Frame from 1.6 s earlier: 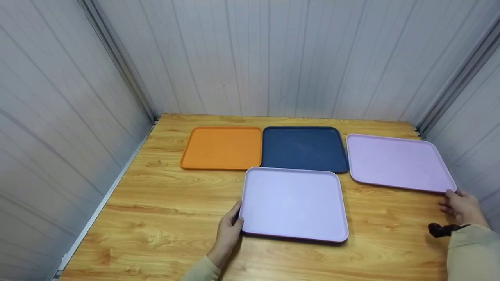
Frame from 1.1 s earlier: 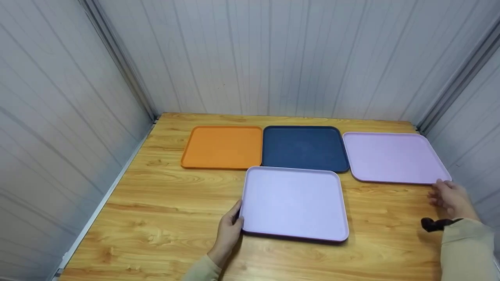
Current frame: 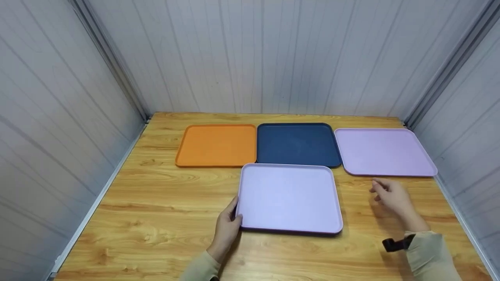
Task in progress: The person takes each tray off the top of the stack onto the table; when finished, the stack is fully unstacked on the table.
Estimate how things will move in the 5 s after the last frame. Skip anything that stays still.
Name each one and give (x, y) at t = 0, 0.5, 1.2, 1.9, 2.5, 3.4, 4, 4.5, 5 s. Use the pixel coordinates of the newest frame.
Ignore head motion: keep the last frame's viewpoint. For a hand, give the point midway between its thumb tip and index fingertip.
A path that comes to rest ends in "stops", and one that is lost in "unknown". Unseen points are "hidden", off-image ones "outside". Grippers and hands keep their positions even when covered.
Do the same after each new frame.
lilac plastic tray: (290, 197) (290, 197) (290, 197) (290, 197) (289, 197) (277, 197) (271, 200) (263, 199) (254, 195)
left hand: (236, 204) (236, 205) (235, 207) (237, 209) (235, 208) (224, 207) (216, 207) (208, 207) (197, 206)
right hand: (371, 178) (351, 193) (338, 210) stops

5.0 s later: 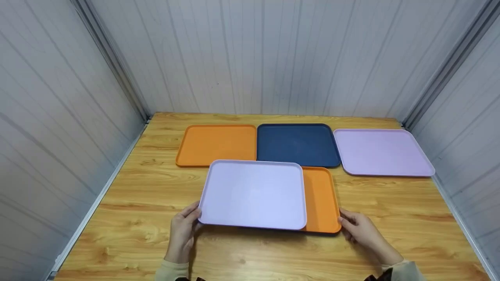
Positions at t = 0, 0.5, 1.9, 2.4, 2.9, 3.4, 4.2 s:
lilac plastic tray: (254, 194) (244, 194) (206, 190) (195, 192) (190, 193) stops
left hand: (198, 205) (190, 203) (150, 205) (138, 207) stops

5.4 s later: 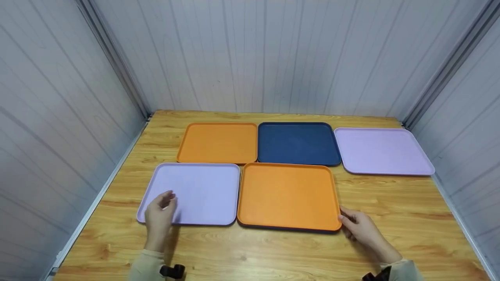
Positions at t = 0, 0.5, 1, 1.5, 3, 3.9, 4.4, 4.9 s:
orange plastic tray: (289, 196) (289, 196) (289, 196) (292, 195) (307, 193) (335, 189) (355, 192) (376, 194)
left hand: (171, 194) (213, 200) (230, 207) (233, 210) stops
right hand: (335, 209) (335, 209) (328, 210) (335, 210) (359, 202) (389, 204) (407, 208) (431, 210)

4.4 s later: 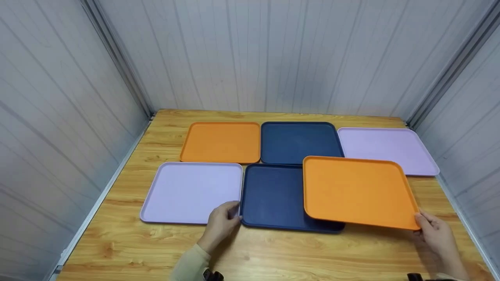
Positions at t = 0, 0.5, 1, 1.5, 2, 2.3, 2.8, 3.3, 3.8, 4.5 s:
orange plastic tray: (359, 192) (380, 194) (394, 197) (398, 201) (399, 205) (400, 207) (399, 207) stops
right hand: (412, 208) (435, 211) (458, 219) (462, 221) unknown

